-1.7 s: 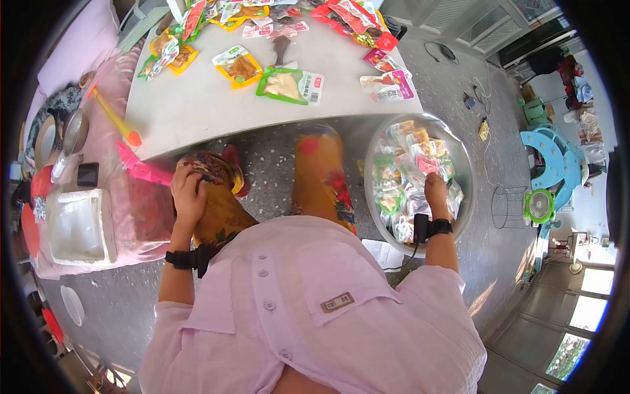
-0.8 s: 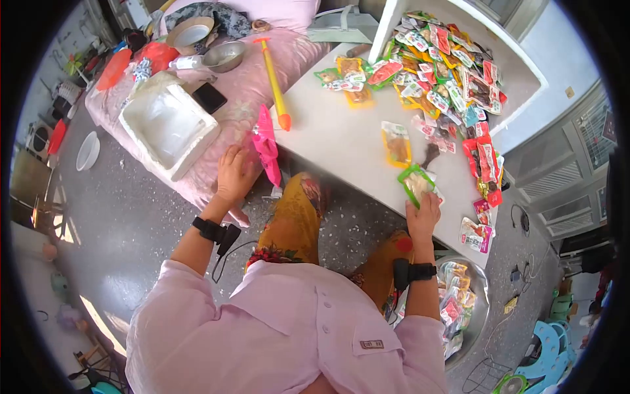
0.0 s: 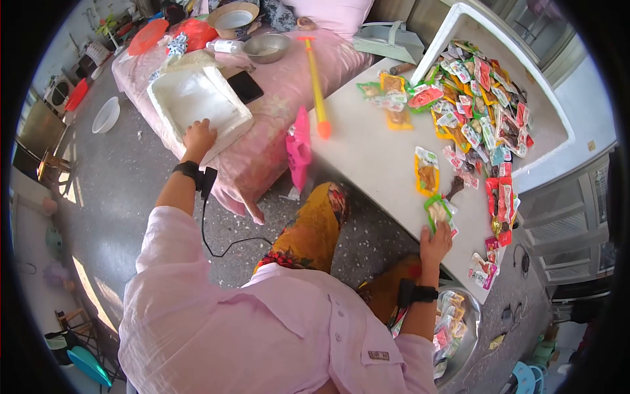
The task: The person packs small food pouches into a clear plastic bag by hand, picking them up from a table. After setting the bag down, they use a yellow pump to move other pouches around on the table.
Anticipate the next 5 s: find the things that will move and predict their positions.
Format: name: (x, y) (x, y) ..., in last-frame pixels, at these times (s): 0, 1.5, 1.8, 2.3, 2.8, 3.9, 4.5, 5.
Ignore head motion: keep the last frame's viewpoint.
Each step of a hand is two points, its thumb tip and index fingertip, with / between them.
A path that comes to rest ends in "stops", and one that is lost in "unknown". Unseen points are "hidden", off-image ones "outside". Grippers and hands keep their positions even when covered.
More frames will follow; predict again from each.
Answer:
clear plastic bag: (197, 108) (376, 145) (378, 145) (381, 147) (374, 144) (379, 167) (379, 167) (380, 157)
clear pouch of dark meat with red-white label: hidden hidden (474, 174) (477, 192) (471, 213) (421, 200) (404, 240) (416, 203)
left hand: (214, 129)/(207, 124) (381, 177)/(385, 172) (383, 177)/(383, 174) (381, 177)/(385, 171) (383, 175)/(383, 170) (414, 196)/(408, 186) (405, 226)/(419, 207) (382, 175)/(380, 173)
right hand: (426, 230)/(439, 222) (478, 186)/(476, 188) (466, 183)/(469, 185) (481, 200)/(481, 201) (486, 228)/(489, 223) (434, 219)/(438, 209) (436, 242)/(432, 236) (437, 216)/(435, 213)

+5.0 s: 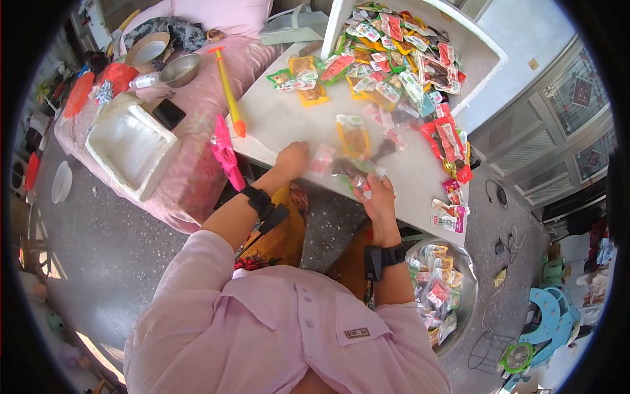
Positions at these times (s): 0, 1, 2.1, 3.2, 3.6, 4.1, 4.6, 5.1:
clear pouch of dark meat with red-white label: (345, 168) (319, 156) (302, 128) (301, 131) (300, 130) (296, 129) (289, 141) (283, 140)
clear pouch of dark meat with red-white label: (385, 149) (385, 149) (386, 143) (342, 175) (331, 170) (332, 165) (305, 136) (302, 132)
left hand: (306, 152)/(304, 152) (319, 164)/(317, 163) (313, 166)/(314, 153) (318, 159)/(318, 157) (322, 168)/(321, 165) (321, 165)/(320, 163) (328, 168)/(330, 165) (317, 171)/(321, 162)
right hand: (371, 173)/(368, 172) (344, 162)/(344, 160) (376, 146)/(396, 140) (352, 184)/(346, 165) (342, 167)/(345, 157) (360, 180)/(359, 177) (333, 162)/(331, 160) (366, 142)/(368, 139)

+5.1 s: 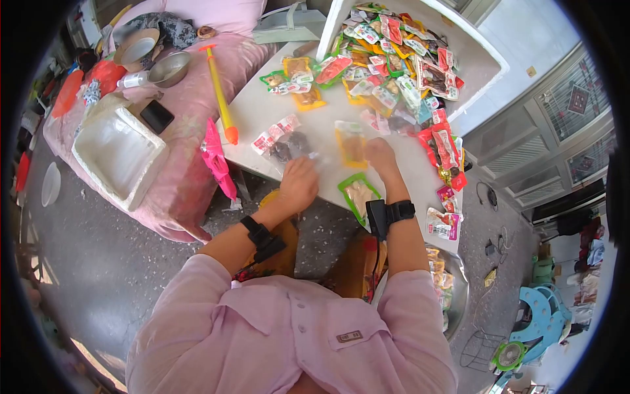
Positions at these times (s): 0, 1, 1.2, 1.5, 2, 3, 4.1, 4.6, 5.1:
clear plastic bag: (286, 144) (287, 145) (289, 153) (289, 153) (289, 153) (291, 153) (292, 155) (294, 158) (315, 190)
clear pouch of dark meat with red-white label: (399, 123) (400, 136) (401, 135) (363, 180) (354, 198) (354, 196) (298, 160) (291, 154) hidden
left hand: (313, 182)/(318, 173) (318, 186)/(318, 175) (327, 184)/(326, 159) (361, 190)/(362, 167) (355, 199)/(356, 193) (318, 179)/(315, 178) (314, 195)/(320, 188) (302, 199)/(306, 193) (303, 181)/(309, 174)
right hand: (363, 150)/(365, 148) (418, 122)/(419, 121) (431, 122)/(428, 121) (395, 154)/(390, 154) (373, 228)/(367, 221) (380, 212)/(378, 209) (321, 173)/(319, 170) (336, 189)/(336, 186) (338, 199)/(350, 166)

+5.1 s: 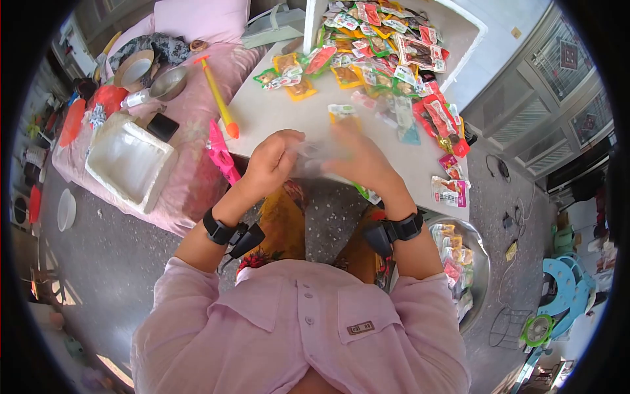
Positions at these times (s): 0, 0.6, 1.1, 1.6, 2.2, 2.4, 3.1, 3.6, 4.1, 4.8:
clear plastic bag: (307, 160) (312, 229) (332, 229) (450, 265) (452, 293) (448, 288) hidden hidden hidden hidden
left hand: (293, 150)/(297, 143) (316, 225)/(323, 210) (343, 230)/(347, 217) (308, 199)/(311, 194) (298, 190)/(299, 188) (292, 189)/(294, 187) (286, 186)/(286, 182) (148, 163)/(139, 153) (142, 180)/(136, 178) (134, 172)/(134, 175)
right hand: (328, 163)/(336, 132) (335, 222)/(339, 219) (359, 234)/(360, 233) (469, 276)/(466, 278) (463, 294)/(464, 296) (490, 270)/(491, 271) (424, 245)/(425, 242) (382, 224)/(388, 216) (379, 224)/(383, 217) (377, 223)/(379, 217)

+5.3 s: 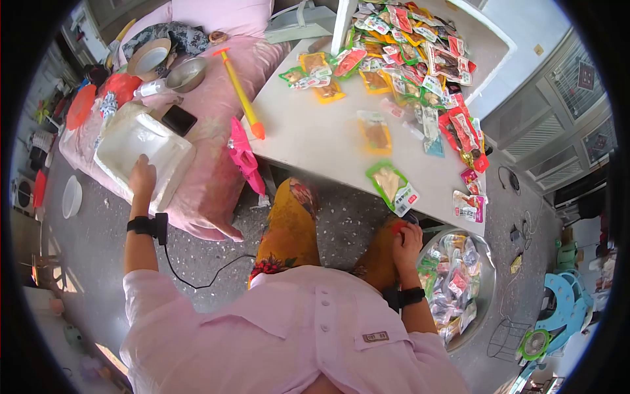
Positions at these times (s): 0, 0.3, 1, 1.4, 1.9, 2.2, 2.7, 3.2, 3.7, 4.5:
green pouch with pale food: (392, 188) (392, 188) (392, 188) (392, 188) (392, 188) (396, 188) (390, 186) (398, 186) (386, 183) (360, 161)
clear plastic bag: hidden (152, 153) (159, 136) (178, 99) (322, 112) (329, 139) (332, 138) (333, 140) (332, 141) (340, 146)
left hand: (147, 166)/(146, 162) (172, 171)/(171, 171) (146, 136)/(145, 135) (149, 102)/(152, 104) (330, 143)/(328, 137) (343, 172)/(344, 164) (351, 170)/(348, 168) (357, 173)/(352, 174) (358, 171)/(354, 172) (363, 185)/(364, 183)

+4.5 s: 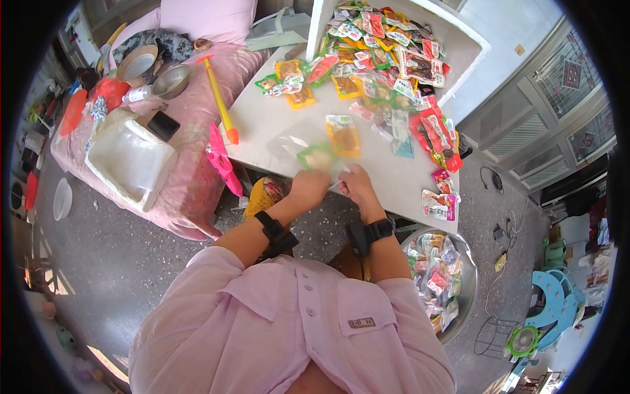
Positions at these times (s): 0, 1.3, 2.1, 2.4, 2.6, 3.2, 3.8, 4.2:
green pouch with pale food: (322, 163) (304, 145) stops
clear plastic bag: (300, 150) (299, 138) stops
yellow pouch with brown food: (343, 136) (343, 136) (343, 136) (343, 136) (343, 136) (339, 148) (337, 168) (337, 168)
long clear and teal pouch: (402, 133) (402, 133) (385, 133) (375, 145) (366, 141) stops
small green snack pouch: hidden hidden (382, 79) (382, 79) (382, 79) (356, 109) (359, 140) (371, 136)
left hand: (323, 185)/(323, 183) (317, 174)/(317, 170) stops
right hand: (341, 174)/(339, 171) (396, 156)/(400, 152) (379, 139)/(387, 125) (366, 160)/(367, 145) (375, 128)/(382, 119) (348, 133)/(356, 118) (366, 135)/(374, 125) (364, 163)/(368, 153)

